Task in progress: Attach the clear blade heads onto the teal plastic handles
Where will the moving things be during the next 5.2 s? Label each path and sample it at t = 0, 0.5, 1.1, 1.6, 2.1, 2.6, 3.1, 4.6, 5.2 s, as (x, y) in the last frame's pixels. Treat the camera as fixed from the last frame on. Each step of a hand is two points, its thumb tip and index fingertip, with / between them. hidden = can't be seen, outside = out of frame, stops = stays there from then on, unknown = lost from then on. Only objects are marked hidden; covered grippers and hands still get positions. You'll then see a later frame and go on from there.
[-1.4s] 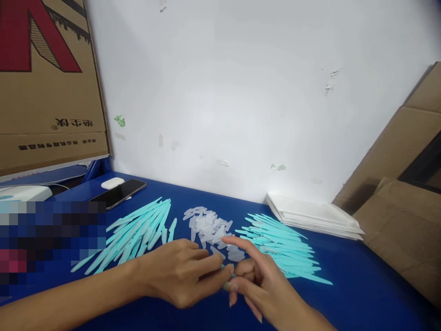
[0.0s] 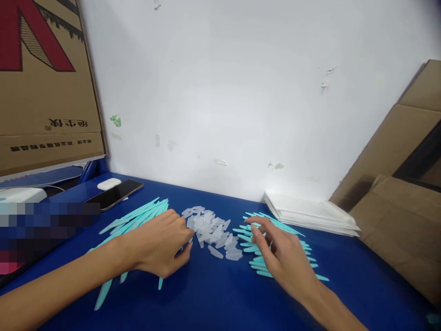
teal plastic handle: (170, 235) (141, 276) stops
teal plastic handle: hidden hidden hidden hidden hidden (239, 230) (236, 247) (232, 247) (229, 249)
clear blade head: hidden hidden hidden hidden hidden (212, 237) (218, 244) stops
left hand: (185, 243)/(171, 252) (183, 235)/(170, 247) (192, 236)/(187, 232) (186, 232)/(181, 235) (196, 230)/(189, 237) (206, 242)/(202, 246) (209, 247)/(203, 253) (207, 250)/(201, 257) (206, 247)/(200, 256)
right hand: (253, 230)/(246, 222) (261, 236)/(257, 230) (267, 236)/(263, 233) (274, 234)/(265, 236) (280, 232)/(267, 231) (262, 241)/(240, 227) (244, 252)/(230, 236) (240, 253)/(229, 246) (240, 251)/(230, 245)

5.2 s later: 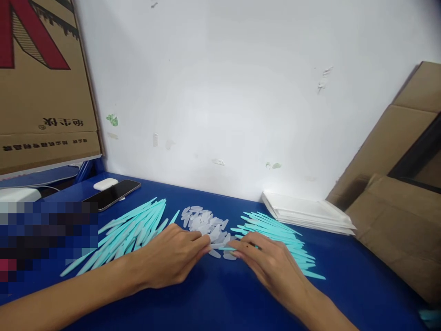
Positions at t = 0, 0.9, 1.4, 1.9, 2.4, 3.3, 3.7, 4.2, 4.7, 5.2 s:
teal plastic handle: (227, 248) (227, 261) (230, 258) (209, 223) (166, 256) (146, 258) stops
left hand: (204, 247)/(198, 256) (206, 261)/(205, 273) (208, 257)/(211, 264) (185, 195)/(184, 210) (187, 206)/(171, 216) (176, 185)/(165, 204) (181, 194)/(160, 204) (176, 207)/(160, 211) (174, 181)/(169, 181) (178, 198)/(182, 194)
right hand: (238, 251)/(228, 245) (231, 268)/(221, 241) (232, 266)/(226, 238) (233, 256)/(231, 263) (235, 254)/(242, 272) (234, 259)/(244, 277) (234, 259)/(244, 279) (232, 261)/(242, 281) stops

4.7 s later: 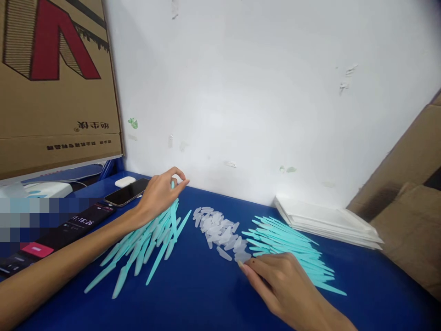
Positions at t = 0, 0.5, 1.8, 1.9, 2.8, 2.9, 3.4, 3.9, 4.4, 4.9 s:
left hand: (189, 180)/(184, 181) (193, 197)/(197, 194) (185, 183)/(181, 187) (184, 178)/(181, 181) (192, 226)/(190, 223) (188, 224)/(187, 224) (208, 231)/(210, 225) (213, 244)/(216, 242) (213, 231)/(216, 233) (216, 233)/(222, 232)
right hand: (245, 265)/(257, 287) (245, 266)/(256, 289) (245, 268)/(256, 289) (245, 267)/(257, 289) (248, 261)/(253, 276) (255, 251)/(250, 250) (282, 245)/(277, 236) (279, 242)/(280, 244) (278, 240)/(279, 241) (268, 240)/(256, 233)

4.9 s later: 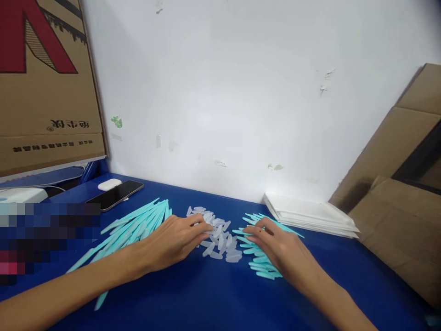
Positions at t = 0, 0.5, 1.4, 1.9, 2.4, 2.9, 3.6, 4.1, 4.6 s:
teal plastic handle: (241, 233) (232, 246) (230, 250) (229, 252) (227, 263) (177, 198) (179, 210) stops
clear blade head: (214, 229) (220, 240) (221, 247) (222, 252) hidden hidden hidden hidden hidden
clear blade head: hidden hidden hidden hidden hidden (189, 244) (191, 244) (202, 224) (206, 225)
left hand: (204, 234)/(211, 232) (208, 246)/(219, 242) (217, 264)/(222, 278) (212, 253)/(225, 252) (212, 270)/(226, 262) (178, 214)/(182, 220) (188, 246)/(191, 245) (196, 230)/(199, 230) (209, 226)/(207, 229)
right hand: (255, 238)/(244, 231) (243, 250)/(228, 238) (234, 272)/(215, 260) (236, 262)/(231, 247) (233, 264)/(232, 257) (258, 230)/(255, 226) (267, 245)/(267, 244) (264, 240)/(264, 237) (254, 237)/(256, 234)

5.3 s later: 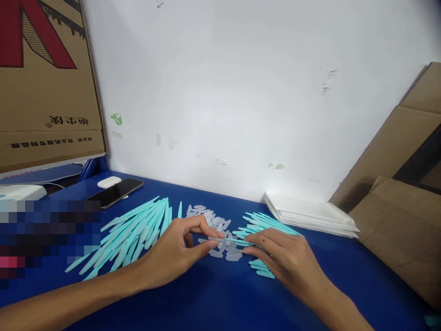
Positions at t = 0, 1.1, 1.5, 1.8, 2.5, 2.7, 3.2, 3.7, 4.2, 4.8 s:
teal plastic handle: (238, 242) (232, 254) (234, 239) (233, 235) (235, 238) (239, 232) (238, 235) (237, 235) (234, 248) (229, 255)
clear blade head: (216, 239) (222, 252) (214, 237) (214, 235) (214, 232) (213, 229) (215, 233) (214, 233) (219, 244) (218, 252)
left hand: (221, 240)/(214, 245) (220, 254)/(226, 253) (219, 237)/(214, 249) (215, 237)/(212, 246) (218, 233)/(212, 246) (217, 230)/(210, 244) (218, 231)/(209, 251) (215, 234)/(206, 251) (222, 240)/(214, 260) (226, 249)/(209, 272)
right hand: (249, 249)/(246, 243) (241, 260)/(236, 250) (253, 247)/(241, 233) (260, 240)/(245, 231) (270, 238)/(247, 234) (279, 234)/(251, 230) (276, 240)/(248, 232) (275, 240)/(248, 232) (263, 251)/(243, 241) (258, 261)/(241, 247)

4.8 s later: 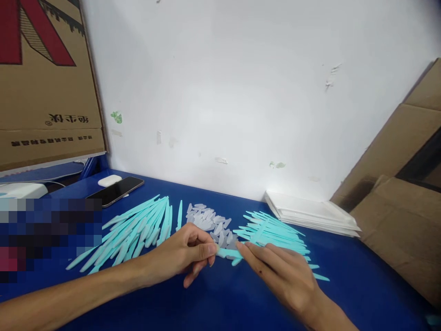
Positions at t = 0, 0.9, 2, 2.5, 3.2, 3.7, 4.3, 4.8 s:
teal plastic handle: (229, 254) (181, 229) hidden (177, 209) stops
teal plastic handle: hidden hidden hidden hidden (241, 237) (236, 242) (236, 239) (239, 253)
clear blade head: hidden hidden hidden hidden (210, 226) (213, 225) (219, 233) (220, 247)
left hand: (225, 248)/(208, 270) (189, 188)/(182, 206) (191, 227)/(172, 227) (211, 256)/(212, 244) (209, 230)/(213, 227) (218, 224)/(212, 232) (222, 229)/(215, 236) (226, 248)/(223, 258)
right hand: (258, 260)/(241, 245) (266, 227)/(258, 221) (262, 231)/(252, 227) (257, 234)/(248, 224) (250, 245)/(239, 232) (244, 250)/(234, 238) (245, 245)/(234, 236) (237, 256)/(229, 233)

